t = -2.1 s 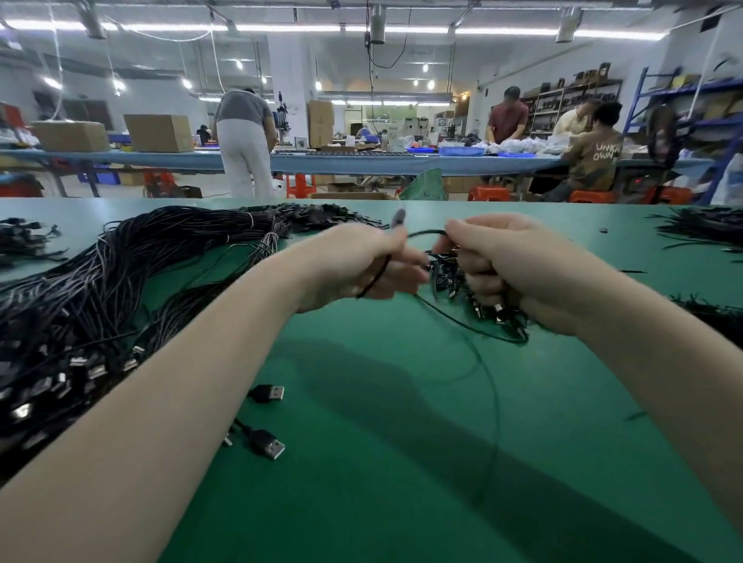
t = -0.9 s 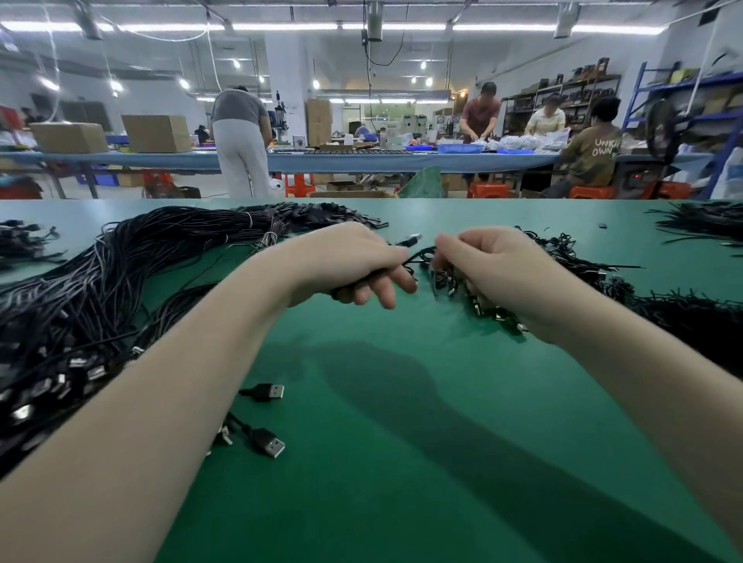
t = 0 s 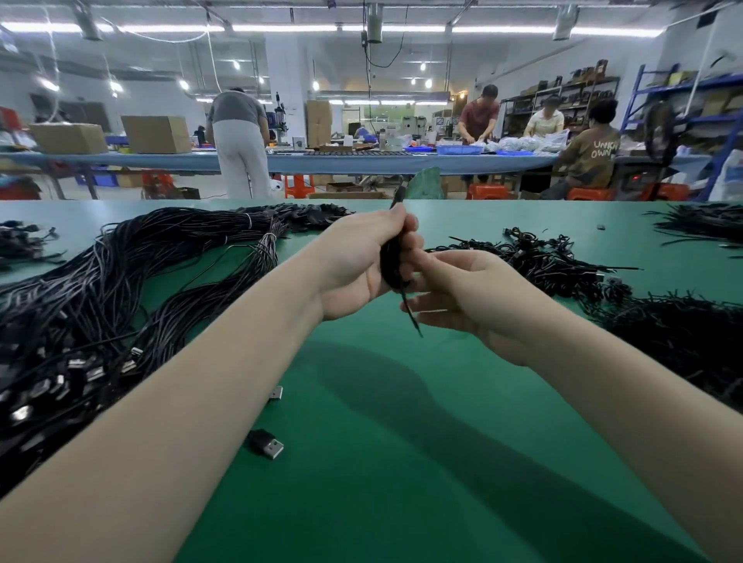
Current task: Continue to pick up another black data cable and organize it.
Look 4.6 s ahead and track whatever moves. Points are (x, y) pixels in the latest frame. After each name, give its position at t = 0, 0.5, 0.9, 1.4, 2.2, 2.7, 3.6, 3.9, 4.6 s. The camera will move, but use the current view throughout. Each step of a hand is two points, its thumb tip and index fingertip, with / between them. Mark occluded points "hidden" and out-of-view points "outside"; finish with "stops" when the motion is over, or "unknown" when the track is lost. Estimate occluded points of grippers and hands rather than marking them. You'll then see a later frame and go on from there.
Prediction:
black USB data cable: (392, 258) (409, 253) (410, 256) (420, 271) (444, 345) (422, 333) (404, 304) (403, 313) (464, 317)
black twist tie: hidden hidden hidden hidden hidden hidden (496, 250) (412, 324) (470, 343)
left hand: (409, 205)/(419, 226) (413, 208)/(426, 228) (425, 208)/(433, 239) (427, 249)/(444, 269) (418, 348)/(417, 346) (416, 333)/(401, 349) (402, 307)/(397, 329) (410, 313)/(401, 328) (462, 325)/(436, 337)
right hand: (409, 252)/(399, 271) (417, 251)/(399, 268) (425, 232)/(394, 274) (408, 286)/(421, 310) (446, 343)/(464, 348) (608, 303)/(645, 309) (497, 255)/(498, 245) (407, 300)/(403, 300) (472, 315)/(473, 312)

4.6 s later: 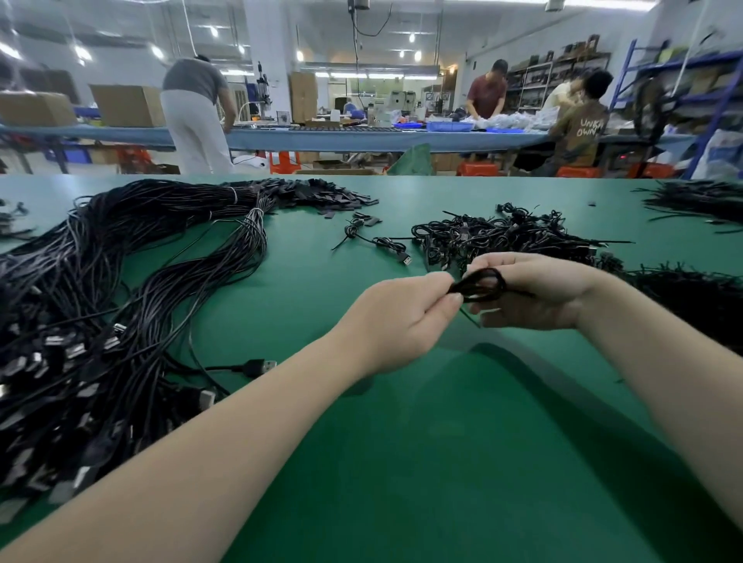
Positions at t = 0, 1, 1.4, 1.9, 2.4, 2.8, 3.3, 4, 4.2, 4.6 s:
black USB data cable: (462, 287) (412, 270) (420, 270) (417, 283) (411, 289) (418, 280) (417, 284) (424, 281) (415, 272) (422, 253)
black twist tie: (468, 313) (415, 284) (421, 282) (424, 276) (416, 287) (425, 279) (423, 276) (425, 279) (421, 270) hidden
left hand: (460, 295)/(433, 308) (407, 268)/(413, 282) (412, 266)/(412, 281) (408, 252)/(418, 301) (393, 278)/(424, 259) (419, 285)/(420, 255) (409, 265)/(399, 248) (419, 284)/(418, 272) (416, 268)/(412, 270) (402, 246)/(407, 258)
right hand: (471, 284)/(470, 282) (415, 286)/(416, 293) (421, 286)/(423, 286) (430, 280)/(430, 286) (427, 286)/(427, 291) (438, 283)/(431, 281) (438, 271)/(439, 279) (438, 283)/(425, 275) (432, 269)/(426, 268) (442, 241)/(436, 237)

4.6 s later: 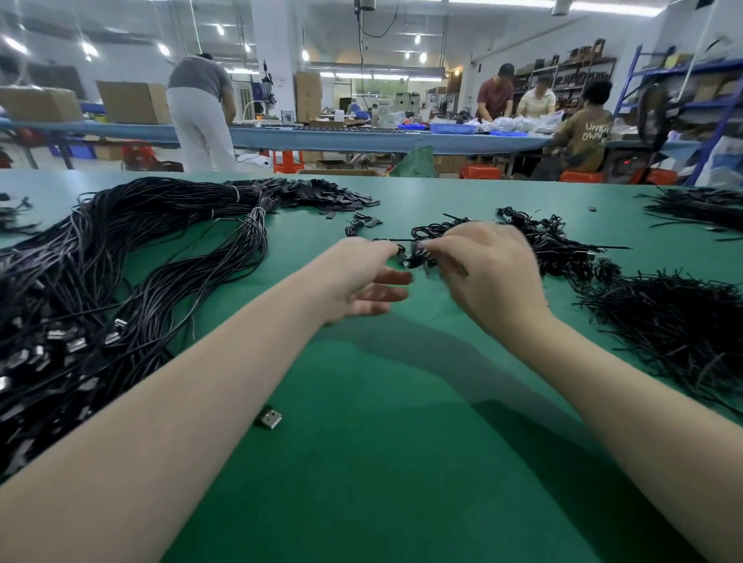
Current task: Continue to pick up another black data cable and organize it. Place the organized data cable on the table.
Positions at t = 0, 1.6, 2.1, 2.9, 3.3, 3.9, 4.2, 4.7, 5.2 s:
black USB data cable: hidden hidden (169, 119) hidden hidden hidden hidden (162, 284) (190, 44)
bundle of long black USB cables: (167, 282) (167, 282) (167, 282) (215, 281) (181, 261) (161, 269) stops
right hand: (440, 244)/(434, 240) (431, 292)/(431, 284) (433, 293)/(432, 285) (426, 293)/(422, 288) (427, 295)/(422, 291) (433, 294)/(428, 293) (434, 296)/(427, 296) stops

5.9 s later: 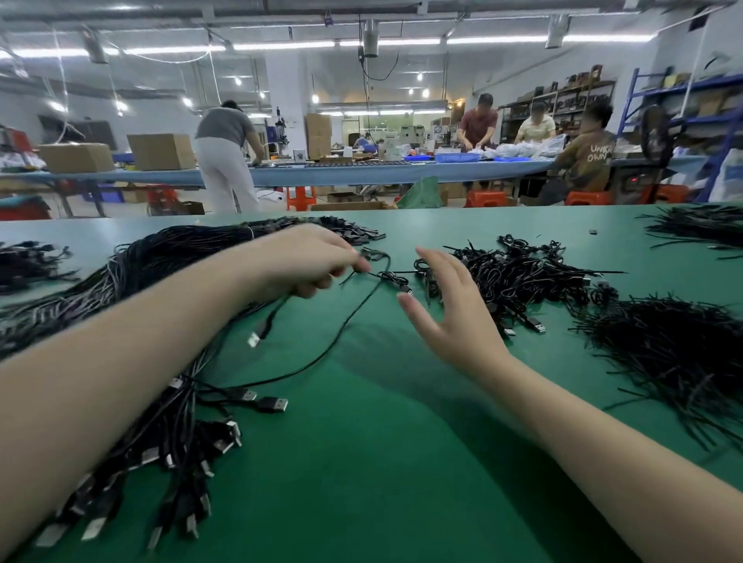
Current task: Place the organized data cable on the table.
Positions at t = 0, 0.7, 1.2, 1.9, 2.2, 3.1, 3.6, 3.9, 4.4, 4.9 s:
black USB data cable: (377, 274) (400, 250) (381, 263) (370, 300) (383, 234) (327, 237) (356, 227) (360, 246) (385, 260) (390, 259)
left hand: (359, 260)/(365, 279) (359, 194)/(366, 200) (356, 195)/(390, 231) (356, 169)/(344, 203) (378, 219)/(408, 248) (344, 165)/(356, 188) (355, 177)/(390, 193) (371, 192)/(382, 205) (394, 225)/(408, 246) (402, 231)/(418, 247)
right hand: (402, 292)/(412, 250) (402, 248)/(397, 271) (377, 260)/(370, 286) (372, 305)/(379, 336) (400, 227)/(385, 257) (393, 310)/(393, 335) (361, 268)/(351, 297) (390, 248)/(373, 262) (400, 249)/(384, 253) (383, 261)/(377, 265)

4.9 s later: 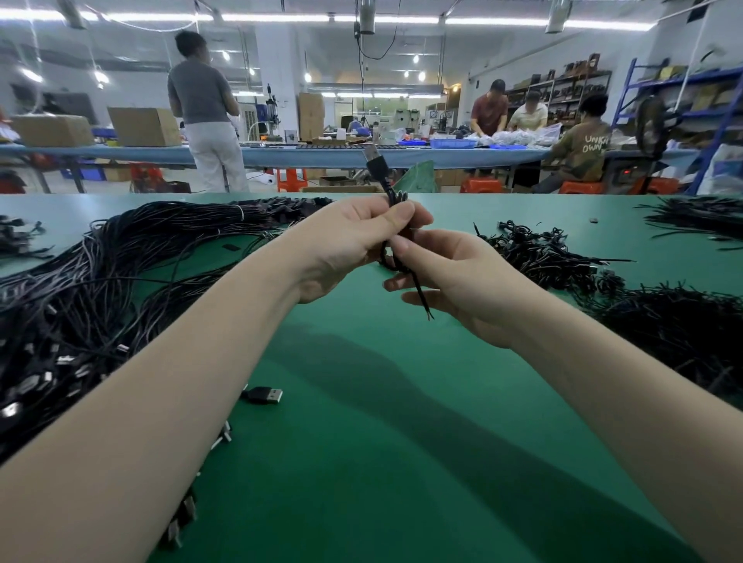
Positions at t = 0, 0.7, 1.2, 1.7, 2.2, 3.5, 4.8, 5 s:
black USB data cable: (397, 238) (422, 228) (432, 280) (434, 342) (385, 327) (379, 323) (394, 332) (379, 311)
black twist tie: hidden hidden hidden hidden hidden (380, 319) (406, 312) (411, 297)
left hand: (412, 207)/(429, 225) (432, 216)/(455, 228) (401, 233)/(392, 221) (401, 365)/(399, 357) (387, 325)/(370, 341) (382, 322)/(374, 332) (397, 334)/(376, 351) (383, 316)/(362, 341)
right hand: (390, 240)/(382, 244) (394, 241)/(383, 227) (423, 298)/(426, 304) (444, 350)/(454, 359) (564, 321)/(566, 302) (383, 323)/(379, 315) (402, 304)/(409, 309) (414, 281)/(418, 284)

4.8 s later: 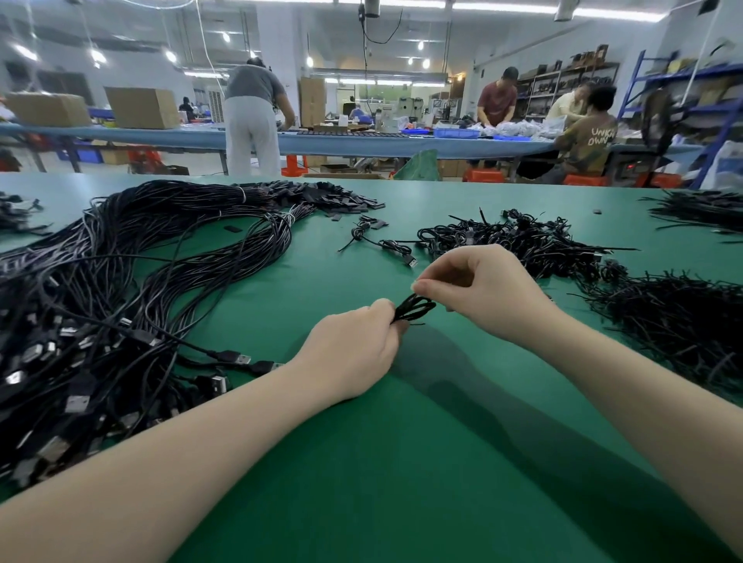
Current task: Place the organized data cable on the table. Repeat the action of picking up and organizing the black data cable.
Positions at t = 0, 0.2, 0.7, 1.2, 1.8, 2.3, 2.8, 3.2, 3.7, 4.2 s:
black USB data cable: (401, 312) (386, 291) (393, 307) (444, 344) (397, 282) (411, 293) (399, 303) (425, 296) (408, 318) (409, 289)
black twist tie: (414, 291) (420, 277) (392, 295) (440, 325) (404, 295) (414, 305) (408, 295) (410, 300) (413, 307) (421, 292)
left hand: (403, 315)/(382, 331) (390, 296)/(368, 321) (401, 311)/(382, 322) (436, 347)/(410, 350) (393, 284)/(398, 288) (406, 292)/(406, 300) (396, 283)/(408, 314) (403, 277)/(434, 308) (389, 290)/(419, 280) (416, 295)/(417, 302)
right hand: (410, 284)/(417, 288) (423, 261)/(427, 263) (403, 291)/(399, 291) (432, 311)/(445, 314) (411, 296)/(407, 297) (409, 309)/(413, 314) (413, 294)/(416, 301) (428, 302)/(427, 311) (426, 303)/(425, 306) (433, 290)/(432, 297)

